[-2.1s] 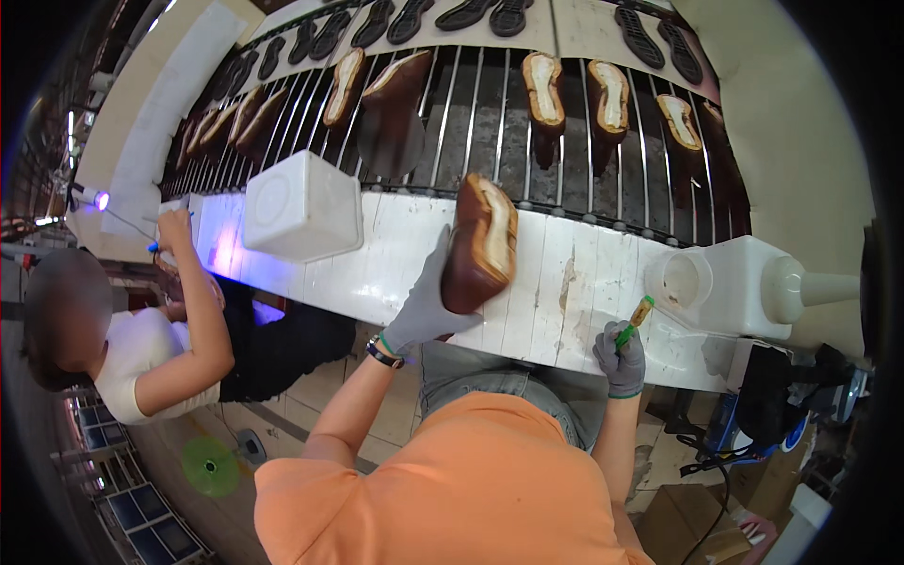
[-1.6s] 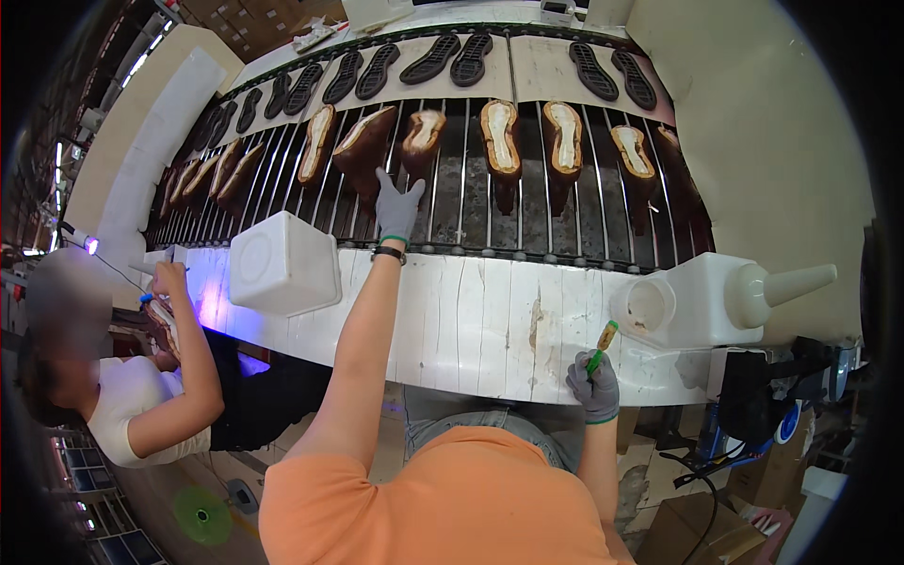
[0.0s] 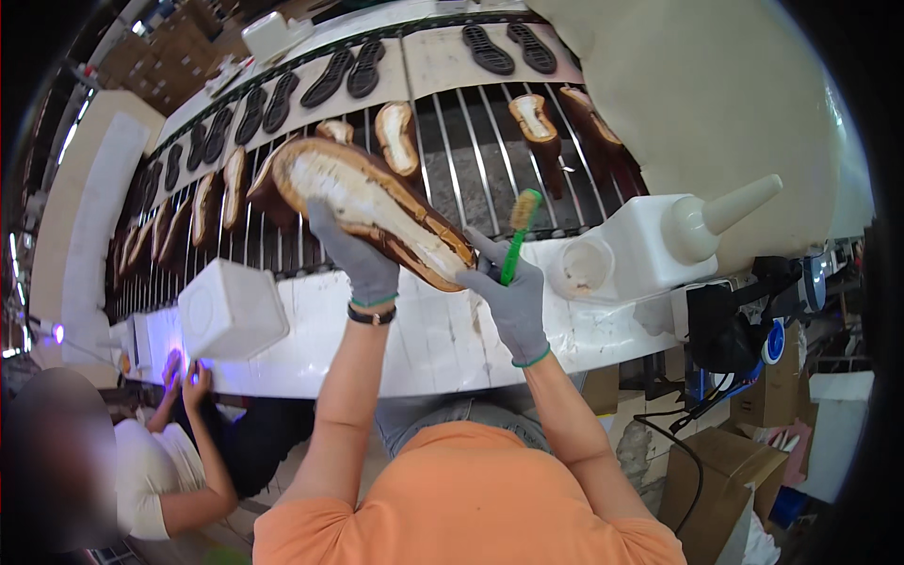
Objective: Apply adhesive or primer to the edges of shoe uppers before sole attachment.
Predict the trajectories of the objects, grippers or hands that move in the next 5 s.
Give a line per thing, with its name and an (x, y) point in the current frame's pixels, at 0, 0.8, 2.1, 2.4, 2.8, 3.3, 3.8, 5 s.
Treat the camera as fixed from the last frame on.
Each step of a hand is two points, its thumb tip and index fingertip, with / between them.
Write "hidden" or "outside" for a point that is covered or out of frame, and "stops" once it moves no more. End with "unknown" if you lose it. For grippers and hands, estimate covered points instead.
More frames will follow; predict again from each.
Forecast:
green toothbrush: (518, 236) (549, 183) (601, 281) (518, 351) (494, 348) (504, 272) (502, 271) (470, 419)
brown leather boot upper: (374, 215) (395, 359) (433, 366) (462, 366) (467, 365) (469, 363) (461, 362) (455, 357)
left hand: (309, 204)/(330, 171) (425, 366)/(398, 344) (471, 369)/(425, 328) (473, 360)/(420, 333) (474, 359)/(439, 347) (474, 359)/(449, 344) (473, 361)/(433, 352) (477, 359)/(429, 327)
right hand: (465, 273)/(467, 243) (559, 209)/(566, 199) (611, 292)/(597, 296) (536, 369)/(528, 352) (517, 366)/(512, 348) (524, 297)/(524, 288) (522, 297)/(522, 290) (506, 412)/(495, 393)

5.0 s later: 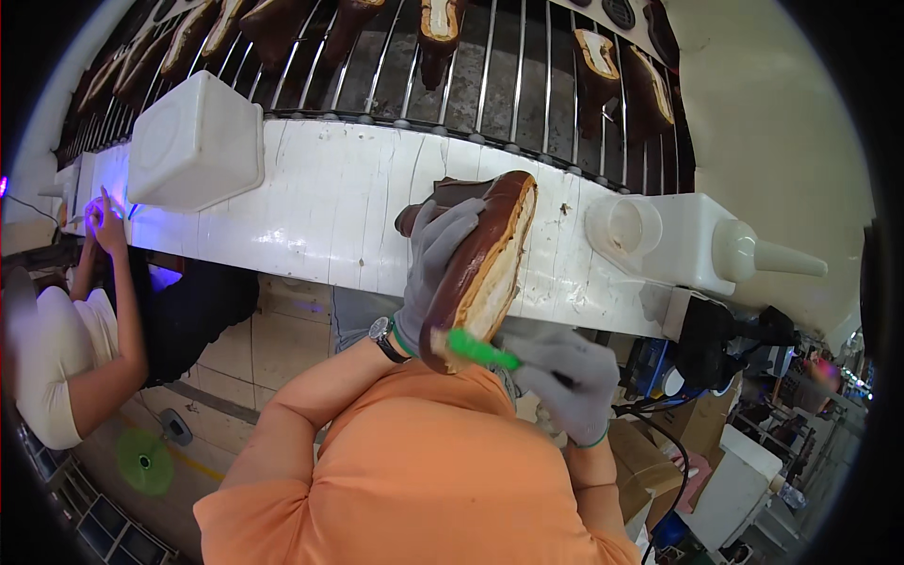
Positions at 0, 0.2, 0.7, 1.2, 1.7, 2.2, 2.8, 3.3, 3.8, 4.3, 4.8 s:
green toothbrush: (483, 352) (544, 248) (505, 345) (538, 211) (573, 141) (557, 237) (618, 240) (616, 238) (544, 305) (551, 215) (577, 117)
brown leather boot upper: (475, 268) (476, 278) (477, 301) (506, 230) (516, 205) (516, 207) (451, 226) (437, 234) (485, 251) (501, 247) (509, 249)
left hand: (497, 278)/(467, 222) (505, 282)/(491, 220) (506, 323)/(522, 251) (461, 291)/(527, 232) (476, 247)/(523, 199) (474, 256)/(524, 199) (418, 188)/(462, 192) (409, 194)/(440, 190) (465, 200)/(476, 196) (497, 236)/(489, 199) (518, 274)/(495, 199)
right hand: (528, 354)/(524, 329) (558, 295)/(559, 273) (539, 360)/(543, 332) (590, 246)/(597, 218) (619, 198)/(623, 171) (628, 257)/(630, 228) (621, 271)/(625, 266) (618, 275)/(604, 264) (574, 328)/(573, 298) (580, 250)/(579, 223) (607, 169)/(605, 146)

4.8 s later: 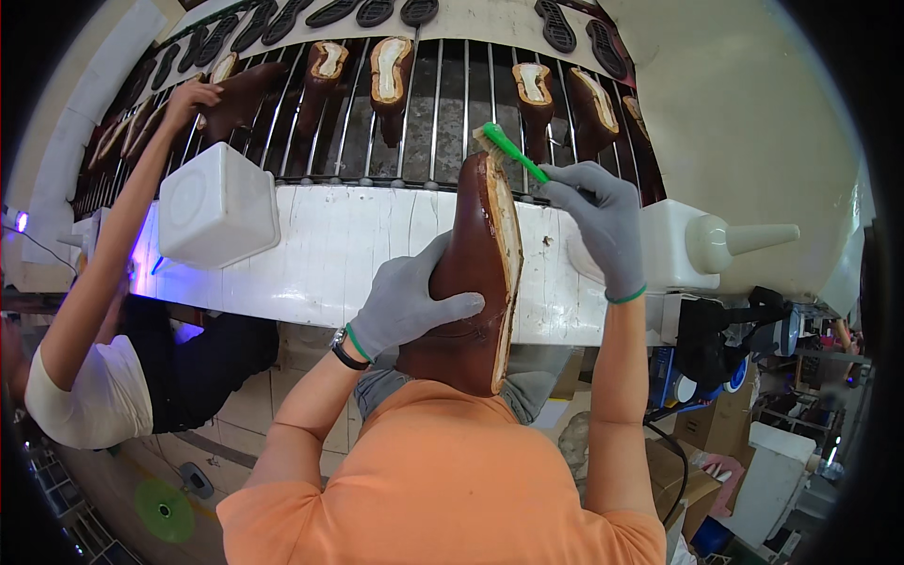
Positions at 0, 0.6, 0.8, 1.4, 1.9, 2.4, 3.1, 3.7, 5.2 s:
green toothbrush: (514, 153) (513, 252) (509, 294) (513, 326) (516, 344) (520, 315) (521, 284) (595, 211) (551, 279)
brown leather boot upper: (473, 280) (461, 282) (455, 280) (457, 280) (467, 315) (472, 342) (467, 330) (404, 213) (412, 219)
left hand: (480, 299)/(459, 238) (450, 258)/(461, 235) (441, 248)/(454, 232) (441, 236)/(459, 232) (470, 250)/(493, 270) (545, 358)/(538, 330) (545, 366)/(537, 324) (424, 250)/(414, 218) (407, 242)/(389, 208)
right hand: (549, 193)/(545, 172) (557, 268)/(545, 242) (547, 299)/(534, 278) (553, 329)/(539, 307) (554, 341)/(536, 318) (554, 312)/(533, 289) (557, 294)/(541, 265) (602, 249)/(593, 241) (546, 297)/(530, 291)

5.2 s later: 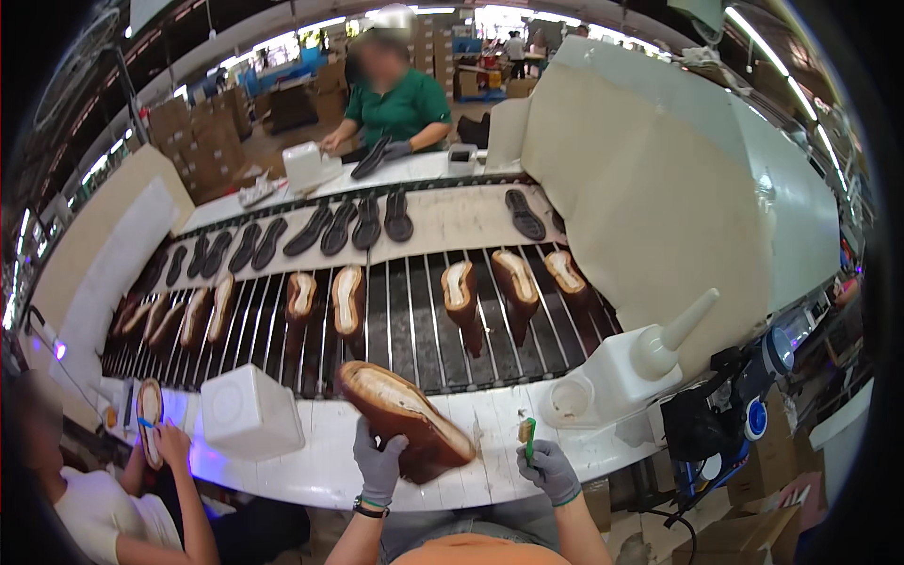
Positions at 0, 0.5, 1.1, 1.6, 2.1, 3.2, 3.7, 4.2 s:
green toothbrush: (530, 441) (526, 435) (537, 429) (537, 436) (525, 450) (463, 409) (573, 334) (592, 404)
brown leather boot upper: (407, 421) (427, 442) (385, 384) (394, 287) (384, 308) stops
brown leather boot upper: (516, 290) (516, 290) (516, 290) (516, 290) (506, 290) (396, 436) (438, 481) (419, 480)
left hand: (405, 439)/(387, 415) (435, 498)/(402, 441) (376, 409)/(385, 389) (425, 297)/(384, 281) (477, 241)/(480, 255) (367, 446)/(348, 426) (437, 479)/(414, 452) (457, 485)/(426, 459)
right hand: (528, 456)/(515, 455) (532, 447)/(516, 449) (543, 443)/(525, 446) (543, 449)/(524, 451) (532, 459)/(512, 463) (457, 436)/(458, 407) (528, 358)/(528, 356) (602, 419)/(607, 415)

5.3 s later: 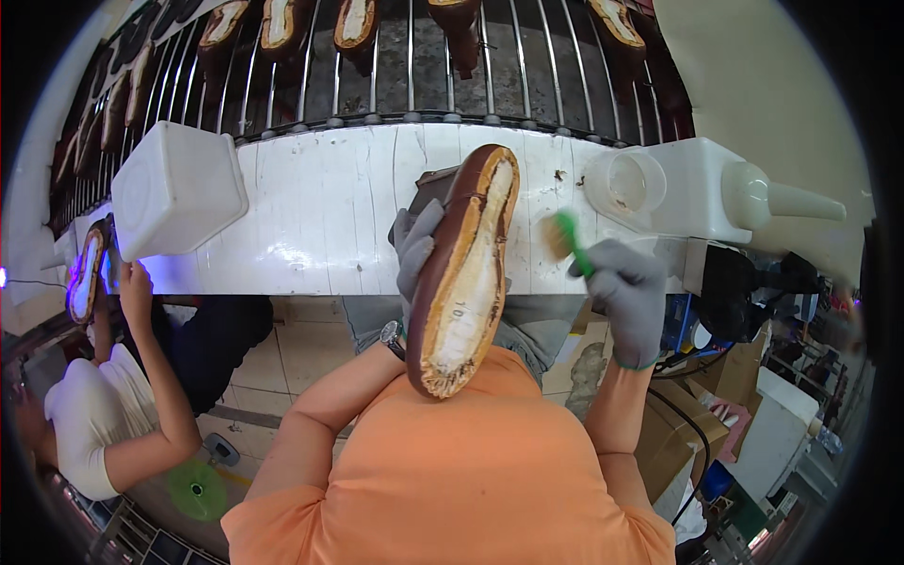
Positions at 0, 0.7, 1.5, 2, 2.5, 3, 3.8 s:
green toothbrush: (573, 243) (526, 222) (529, 189) (522, 250) (513, 321) (520, 310) (517, 205)
brown leather boot upper: (460, 271) (478, 273) (476, 270) (475, 269) (481, 276) (490, 271) (490, 221)
left hand: (485, 264)/(437, 226) (497, 267)/(456, 253) (496, 269)/(453, 257) (502, 272)/(450, 242) (508, 282)/(480, 223) (500, 326)/(519, 225) (469, 300)/(514, 214)
right hand: (586, 275)/(576, 254) (551, 258)/(549, 236) (559, 225)/(555, 221) (551, 287)/(546, 265) (541, 344)/(540, 316) (550, 320)/(552, 296) (568, 243)/(575, 218)

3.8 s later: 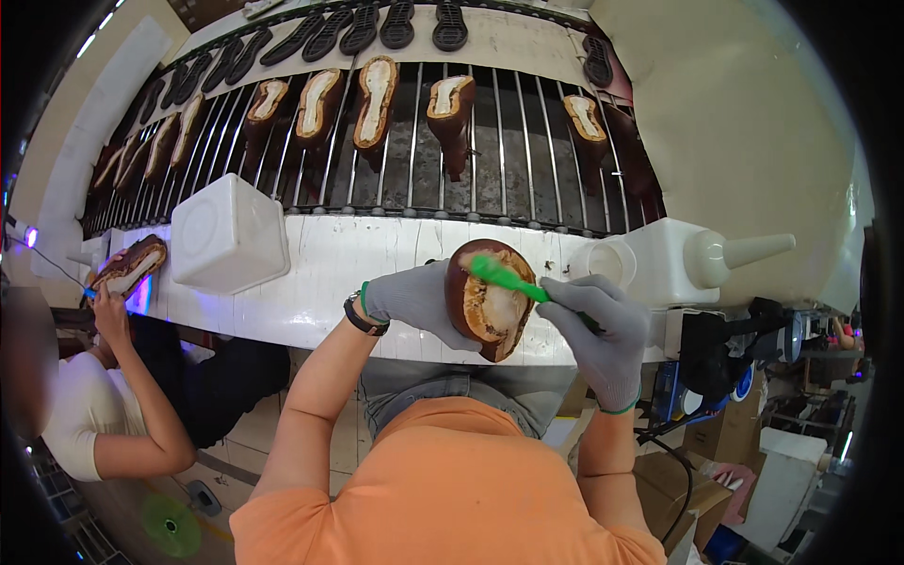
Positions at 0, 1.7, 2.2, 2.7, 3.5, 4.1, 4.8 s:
green toothbrush: (508, 278) (539, 309) (553, 200) (549, 239) (530, 355) (533, 378) (545, 364)
brown leather boot upper: (490, 299) (491, 304) (505, 306) (495, 312) (480, 304) (479, 302) (485, 333)
left hand: (472, 357)/(508, 292) (476, 276)/(478, 250) (515, 323)/(491, 254) (501, 308)/(493, 257) (473, 271)/(481, 250) (471, 262)/(478, 246) (488, 268)/(504, 283)
right hand: (545, 305)/(549, 286) (569, 330)/(565, 305) (583, 240)/(581, 222) (589, 267)/(578, 241) (570, 357)/(560, 338) (575, 364)/(563, 345) (578, 362)/(566, 343)

